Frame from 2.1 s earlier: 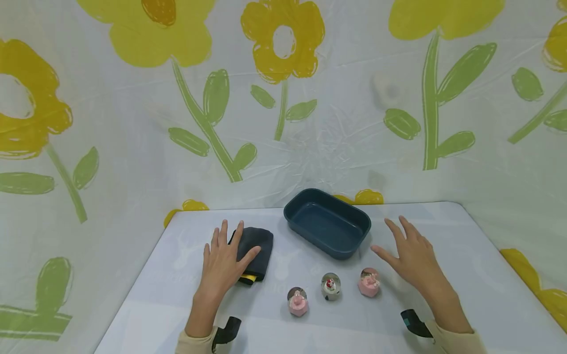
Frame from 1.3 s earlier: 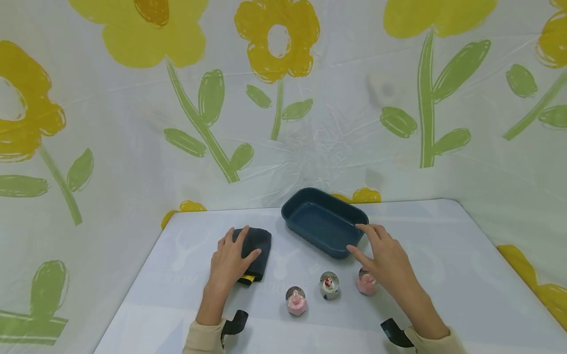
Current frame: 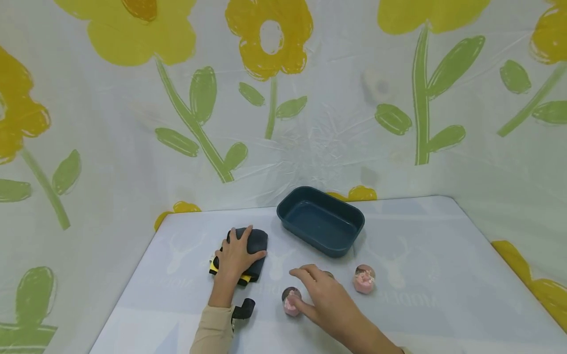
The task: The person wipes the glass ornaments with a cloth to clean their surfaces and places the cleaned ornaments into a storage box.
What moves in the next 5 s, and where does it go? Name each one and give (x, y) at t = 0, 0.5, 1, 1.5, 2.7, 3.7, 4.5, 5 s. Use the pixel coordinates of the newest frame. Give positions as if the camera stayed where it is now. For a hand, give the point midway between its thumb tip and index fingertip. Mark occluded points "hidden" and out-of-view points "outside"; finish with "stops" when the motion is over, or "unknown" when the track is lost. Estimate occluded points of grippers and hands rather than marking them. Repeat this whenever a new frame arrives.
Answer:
dark gray and yellow cloth: (243, 256) (243, 256) (244, 256) (244, 255) (243, 255) (246, 247) (258, 225) (276, 225)
glass globe ornament with pink base: (291, 301) (291, 301) (292, 302) (291, 302) (292, 273) (332, 226) (337, 208) (327, 210)
left hand: (256, 240) (258, 241) (259, 242) (256, 240) (251, 238) (253, 226) (261, 203) (278, 203)
right hand: (289, 288) (282, 302) (285, 303) (285, 304) (288, 277) (329, 230) (336, 212) (330, 212)

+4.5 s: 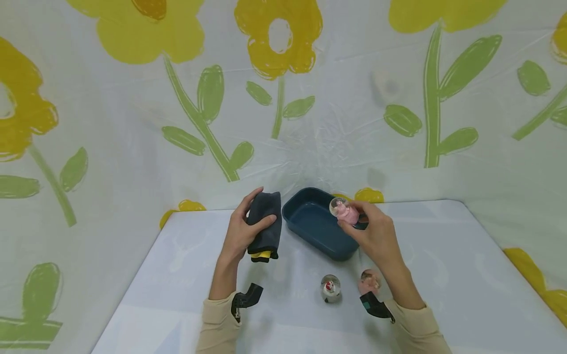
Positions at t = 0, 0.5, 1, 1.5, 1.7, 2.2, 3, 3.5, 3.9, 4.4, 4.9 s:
dark gray and yellow cloth: (264, 226) (282, 227) (292, 228) (297, 230) (298, 231) (298, 231) (300, 237) (300, 236) (299, 236) stops
glass globe ornament with pink base: (344, 210) (334, 213) (325, 217) (322, 220) (322, 222) (322, 223) (323, 224) (322, 222) (321, 225) (318, 223) (318, 222)
left hand: (267, 203) (284, 204) (295, 205) (300, 207) (302, 207) (301, 207) (303, 214) (303, 214) (304, 215) (299, 212) (298, 211)
right hand: (343, 215) (337, 214) (327, 218) (325, 221) (323, 225) (325, 229) (325, 229) (324, 224) (323, 222) (321, 226) (321, 228)

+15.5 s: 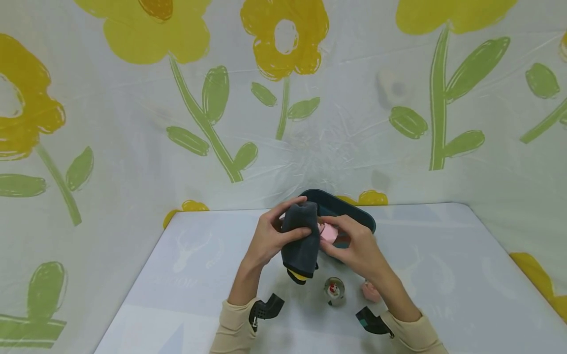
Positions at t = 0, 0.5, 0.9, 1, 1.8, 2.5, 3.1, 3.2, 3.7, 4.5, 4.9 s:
glass globe ornament with pink base: (325, 231) (333, 219) (337, 222) (338, 222) (333, 221) (329, 219) (330, 220) (330, 221) (329, 223) (325, 226) (322, 226)
left hand: (304, 215) (297, 213) (298, 212) (298, 212) (297, 212) (295, 211) (298, 212) (298, 213) (298, 211) (303, 212) (294, 207)
right hand: (320, 233) (333, 224) (333, 220) (332, 220) (336, 222) (332, 224) (334, 225) (335, 226) (334, 229) (328, 233) (327, 232)

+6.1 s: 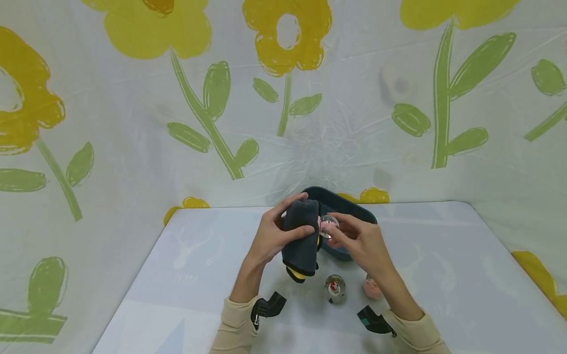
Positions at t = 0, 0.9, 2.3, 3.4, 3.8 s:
right hand: (326, 224) (320, 234) (324, 225) stops

